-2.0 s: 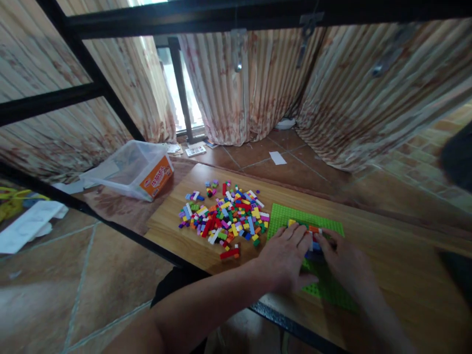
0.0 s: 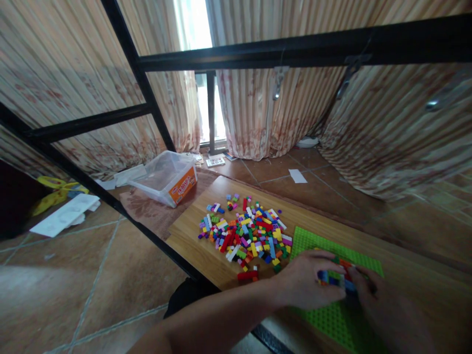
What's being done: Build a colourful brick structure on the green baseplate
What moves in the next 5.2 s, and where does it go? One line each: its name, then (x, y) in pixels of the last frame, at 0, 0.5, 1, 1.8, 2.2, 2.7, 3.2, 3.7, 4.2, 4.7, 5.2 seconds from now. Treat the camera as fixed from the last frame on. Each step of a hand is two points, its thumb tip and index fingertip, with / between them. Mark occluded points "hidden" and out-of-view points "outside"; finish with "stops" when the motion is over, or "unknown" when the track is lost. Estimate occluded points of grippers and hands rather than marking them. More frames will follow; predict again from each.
left hand: (348, 298)/(347, 273) (321, 256)/(325, 245) (243, 201)/(245, 197) (271, 206)/(273, 198) (288, 223)/(280, 228) (233, 196)/(233, 194) (214, 208)/(220, 205) (227, 201)/(233, 198) (301, 228)/(292, 223) (298, 226)/(292, 220) (301, 229)/(287, 231)

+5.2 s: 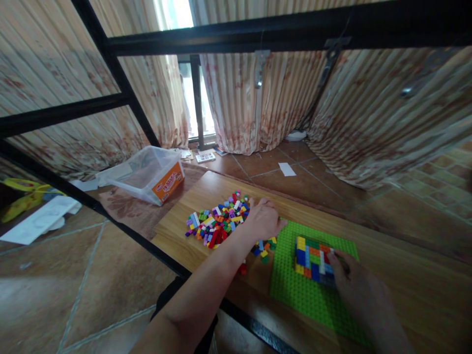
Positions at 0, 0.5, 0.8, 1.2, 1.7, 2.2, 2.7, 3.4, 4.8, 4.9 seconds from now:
small light purple brick: hidden hidden hidden hidden (290, 216) (320, 257) (319, 265) stops
left hand: (288, 221)/(275, 224) (273, 217)/(262, 220) (249, 199)/(248, 202) (235, 199)/(233, 201) (291, 212)/(287, 220) (325, 251)/(314, 263) (310, 247)/(306, 258) (312, 256)/(309, 267) (310, 266)/(315, 267) (311, 268)/(314, 267)
right hand: (331, 255)/(331, 254) (331, 256)/(332, 256) (330, 255)/(331, 255) (338, 254)/(329, 253) (353, 252)/(342, 241) (317, 260)/(309, 254) (319, 268)/(316, 265) (320, 266)/(316, 264) (325, 263)/(328, 265) (324, 262)/(328, 264)

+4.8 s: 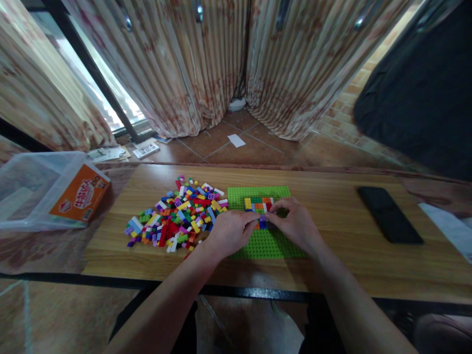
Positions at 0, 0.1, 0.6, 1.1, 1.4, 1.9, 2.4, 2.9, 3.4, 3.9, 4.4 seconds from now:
long red brick: (193, 255) (193, 255) (193, 255) (193, 255) (193, 255) (193, 255) (199, 250) (198, 245) (198, 238) (204, 232) (220, 226)
left hand: (256, 222)/(261, 221) (257, 224)/(261, 221) (257, 231)/(259, 219) (250, 215)/(249, 220) (198, 183)/(207, 187) (192, 182)/(201, 185) (196, 182)/(204, 183) (198, 183)/(206, 186) (198, 184)/(205, 187) (196, 183)/(203, 184) (207, 189)/(213, 189)
right hand: (267, 214)/(270, 214) (267, 214)/(270, 213) (267, 214)/(268, 214) (269, 206)/(273, 208) (237, 227)/(235, 229) (200, 259)/(192, 253) (201, 250)/(195, 247) (205, 245)/(198, 242) (208, 241)/(199, 235) (212, 235)/(204, 230) (230, 228)/(219, 221)

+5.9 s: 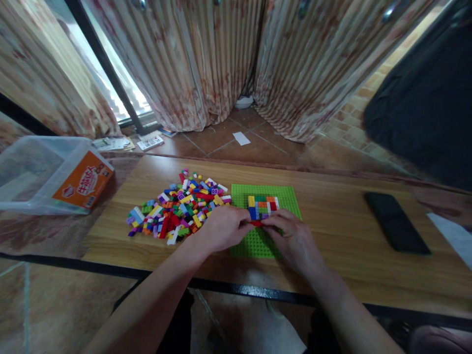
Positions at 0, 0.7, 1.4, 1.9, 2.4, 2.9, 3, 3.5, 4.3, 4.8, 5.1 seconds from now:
left hand: (252, 226)/(248, 227) (251, 226)/(244, 230) (223, 187)/(220, 199) (172, 161)/(179, 175) (187, 170)/(190, 185) (197, 177)/(201, 190) (199, 181)/(203, 193) (207, 206)/(218, 201) (202, 206)/(209, 210) (205, 208)/(213, 209) (212, 209)/(214, 213)
right hand: (264, 226)/(259, 226) (265, 225)/(258, 228) (291, 207)/(285, 206) (236, 231)/(231, 229) (216, 222)/(220, 214) (212, 218)/(213, 220) (213, 218)/(213, 219) (214, 218)/(213, 215) (210, 218)/(210, 217) (217, 214)/(213, 215) (220, 210)/(214, 210)

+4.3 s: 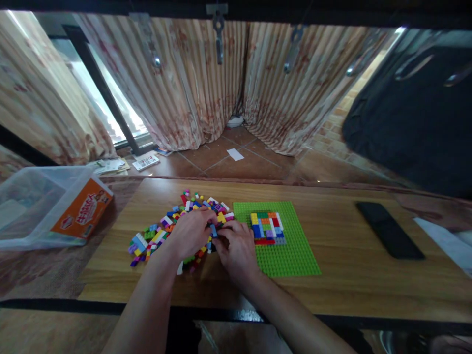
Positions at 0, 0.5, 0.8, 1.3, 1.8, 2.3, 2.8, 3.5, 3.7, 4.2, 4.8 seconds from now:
long light blue brick: (214, 230) (215, 230) (218, 230) (245, 227) (262, 237) (263, 238) stops
left hand: (208, 228)/(215, 231) (210, 229)/(219, 230) (218, 231)/(220, 234) (243, 226)/(243, 232) (254, 235)/(258, 239) (255, 237)/(257, 240) (259, 234)/(258, 241) (259, 235)/(256, 242) (259, 234)/(255, 241) (258, 233)/(256, 236) (260, 235)/(258, 238)
right hand: (216, 239)/(215, 238) (223, 234)/(218, 236) (226, 230)/(219, 231) (250, 229)/(242, 228) (271, 238)/(266, 238) (272, 239)/(266, 238) (272, 238)/(266, 239) (271, 238)/(268, 239) (271, 238)/(268, 239) (275, 234)/(275, 237) (274, 235)/(274, 239)

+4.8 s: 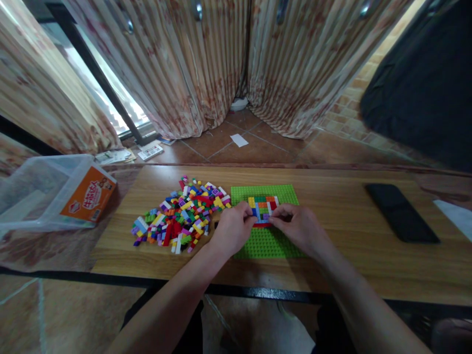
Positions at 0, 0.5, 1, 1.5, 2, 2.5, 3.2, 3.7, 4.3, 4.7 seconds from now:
small yellow brick: hidden hidden (223, 207) (223, 207) (233, 208) (243, 209) (223, 195) (222, 198) hidden hidden
small dark green brick: hidden hidden hidden hidden hidden (249, 211) (237, 226) (228, 224) hidden hidden
left hand: (255, 218)/(253, 221) (254, 218)/(253, 222) (223, 208)/(231, 206) (218, 211)/(228, 208) (219, 212)/(223, 211) (249, 214)/(242, 211) (231, 202)/(225, 198) (227, 199)/(227, 201) (226, 203)/(228, 205) (225, 202)/(227, 206)
right hand: (269, 218)/(270, 222) (270, 219)/(271, 223) (275, 209)/(276, 211) (272, 212)/(271, 215) (272, 210)/(272, 214) (248, 217)/(248, 213) (239, 227)/(237, 229) (230, 226)/(226, 226) (224, 233)/(224, 232) (223, 229)/(221, 229)

